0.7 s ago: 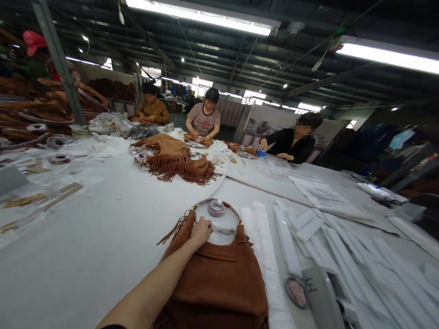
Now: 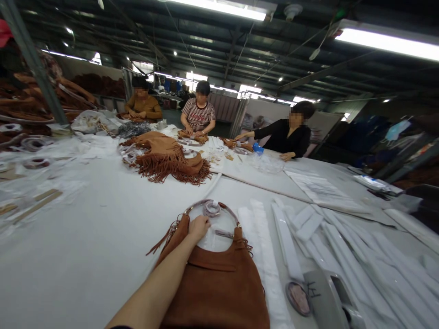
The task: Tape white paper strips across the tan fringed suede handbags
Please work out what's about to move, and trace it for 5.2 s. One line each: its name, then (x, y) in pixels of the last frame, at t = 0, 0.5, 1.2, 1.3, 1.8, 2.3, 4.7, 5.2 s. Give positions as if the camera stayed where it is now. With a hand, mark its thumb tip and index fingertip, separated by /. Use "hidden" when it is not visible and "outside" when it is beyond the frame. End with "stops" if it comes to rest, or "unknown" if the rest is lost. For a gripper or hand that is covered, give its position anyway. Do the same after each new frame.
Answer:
tan fringed suede handbag: (214, 288) (205, 299) (206, 286) (204, 285) (207, 286) (206, 290) (200, 314) (200, 314)
thin translucent paper strip: (213, 232) outside stops
left hand: (211, 222)/(207, 222) outside outside outside unknown

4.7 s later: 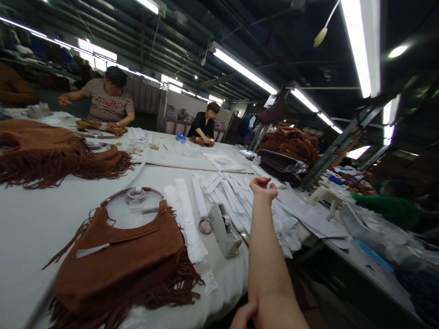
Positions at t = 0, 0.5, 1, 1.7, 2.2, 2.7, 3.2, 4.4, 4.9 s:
tan fringed suede handbag: (122, 259) (122, 259) (122, 259) (133, 242) (137, 243) (134, 249) (140, 250) (138, 260) (130, 263)
right hand: (275, 182)/(272, 179) (264, 185)/(260, 181) (227, 187)/(222, 188) (149, 250)/(144, 252) (142, 243)/(145, 247) (122, 287)/(138, 256) (127, 277)/(137, 262) (177, 242)/(178, 243) (184, 256)/(176, 249)

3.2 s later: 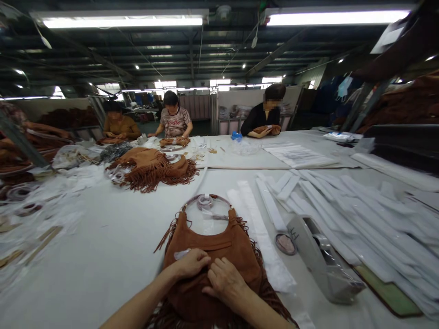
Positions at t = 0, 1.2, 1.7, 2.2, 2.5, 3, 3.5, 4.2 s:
tan fringed suede handbag: (213, 265) (212, 276) (206, 281) (210, 278) (209, 272) (206, 276) (206, 273) (211, 282)
left hand: (211, 260)/(205, 270) (170, 269)/(168, 268) (254, 269)/(241, 278) (250, 276)/(246, 286) (249, 275)/(247, 284) (237, 264)/(243, 275) (242, 292)/(248, 282) (172, 257)/(171, 262)
right hand: (205, 291)/(212, 278) (251, 267)/(252, 267) (265, 293)/(252, 277) (254, 285)/(256, 301) (246, 275)/(250, 290) (247, 278)/(250, 287) (257, 276)/(260, 297) (245, 268)/(250, 272)

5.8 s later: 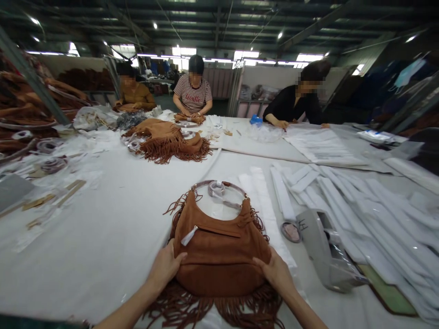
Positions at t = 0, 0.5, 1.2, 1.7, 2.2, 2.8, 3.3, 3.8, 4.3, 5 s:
left hand: (182, 254)/(181, 241) (181, 242)/(172, 231) (201, 297)/(199, 265) (196, 294)/(187, 276) (200, 264)/(185, 263) (188, 261)/(181, 259) (192, 243)/(181, 252) (186, 255)/(180, 261) (188, 248)/(182, 254) (190, 245)/(183, 247)
right hand: (258, 259)/(262, 248) (260, 252)/(267, 243) (231, 283)/(242, 261) (236, 282)/(249, 284) (235, 266)/(248, 276) (235, 263)/(247, 274) (237, 256)/(244, 271) (242, 263)/(251, 275) (238, 258)/(248, 273) (238, 256)/(239, 260)

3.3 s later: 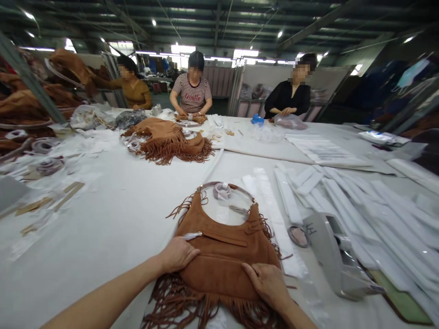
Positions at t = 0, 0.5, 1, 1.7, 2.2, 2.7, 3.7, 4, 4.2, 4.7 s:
left hand: (198, 250)/(186, 259) (191, 262)/(185, 269) (193, 255)/(187, 260) (195, 252)/(187, 254) (194, 250)/(200, 250) outside/(222, 327) (213, 246)/(210, 242) (202, 199)/(196, 194) (194, 201)/(193, 200) (205, 270)/(198, 270)
right hand: (245, 264)/(252, 279) (250, 271)/(260, 283) (246, 265)/(256, 281) (246, 263)/(246, 267) (238, 256)/(244, 264) (232, 264)/(242, 265) (237, 259)/(247, 261) (240, 260)/(248, 262) (238, 262)/(247, 266) (237, 262)/(247, 267)

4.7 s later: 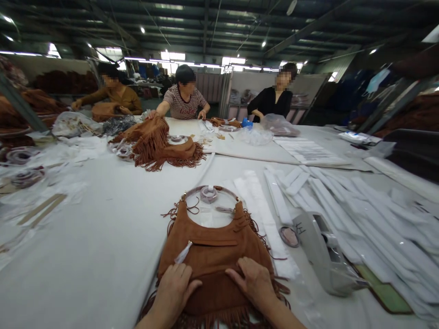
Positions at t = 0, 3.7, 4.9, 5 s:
tan fringed suede handbag: (213, 263) (208, 251) (215, 267) (215, 267)
white foam strip: hidden (211, 247) (219, 267) (219, 268)
left hand: (197, 281)/(190, 281) (223, 291)/(213, 270) (214, 270)/(213, 269) (213, 272)/(213, 266)
right hand: (230, 269)/(240, 274) (238, 251)/(233, 246) (227, 271)/(230, 270) (224, 274)/(227, 272)

